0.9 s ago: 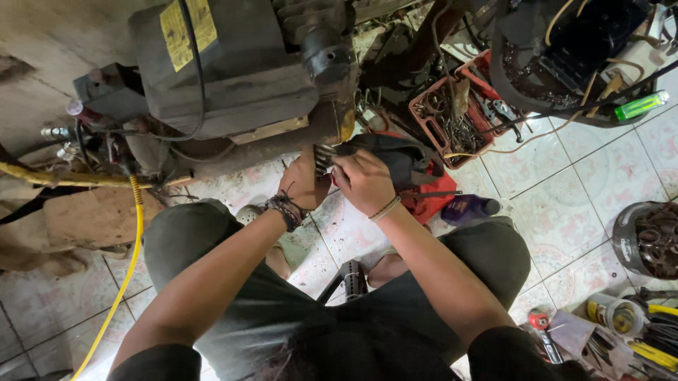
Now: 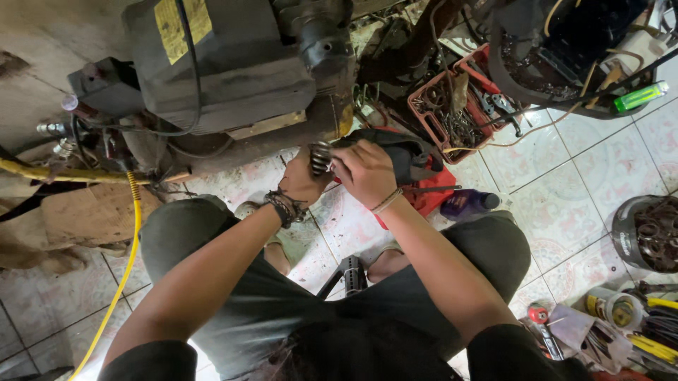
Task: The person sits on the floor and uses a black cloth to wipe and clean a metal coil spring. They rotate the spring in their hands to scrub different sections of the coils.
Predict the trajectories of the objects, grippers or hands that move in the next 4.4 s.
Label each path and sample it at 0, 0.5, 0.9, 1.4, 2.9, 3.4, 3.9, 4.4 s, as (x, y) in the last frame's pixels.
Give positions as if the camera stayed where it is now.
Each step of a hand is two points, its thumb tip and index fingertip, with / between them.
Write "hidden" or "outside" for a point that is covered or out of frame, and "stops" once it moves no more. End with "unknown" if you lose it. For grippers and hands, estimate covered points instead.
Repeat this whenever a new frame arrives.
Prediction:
left hand: (334, 167)/(318, 160) (326, 169)/(317, 154) (334, 171)/(327, 156) (342, 170)/(330, 147) (324, 158)/(318, 155) (328, 167)/(324, 164) (325, 150)/(318, 148) (334, 160)/(327, 162)
right hand: (333, 159)/(333, 154) (349, 160)/(353, 157) (339, 159)/(340, 153) (351, 164)/(350, 152) (350, 162)/(354, 155) (339, 157)/(342, 154) stops

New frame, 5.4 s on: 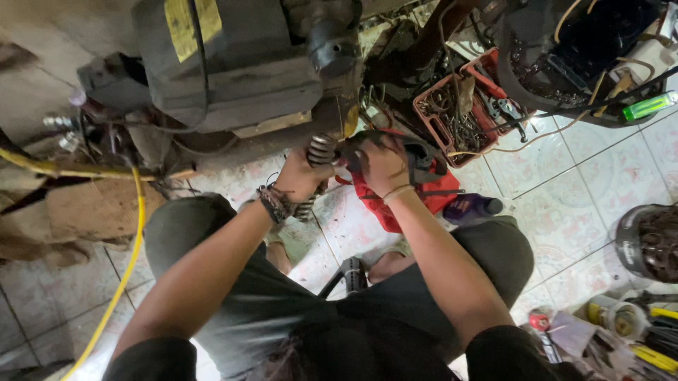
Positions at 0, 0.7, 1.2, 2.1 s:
metal coil spring: (314, 174) (325, 159) stops
left hand: (340, 161)/(332, 170) (344, 159)/(333, 143) (344, 167)/(331, 145) (340, 164)/(330, 148)

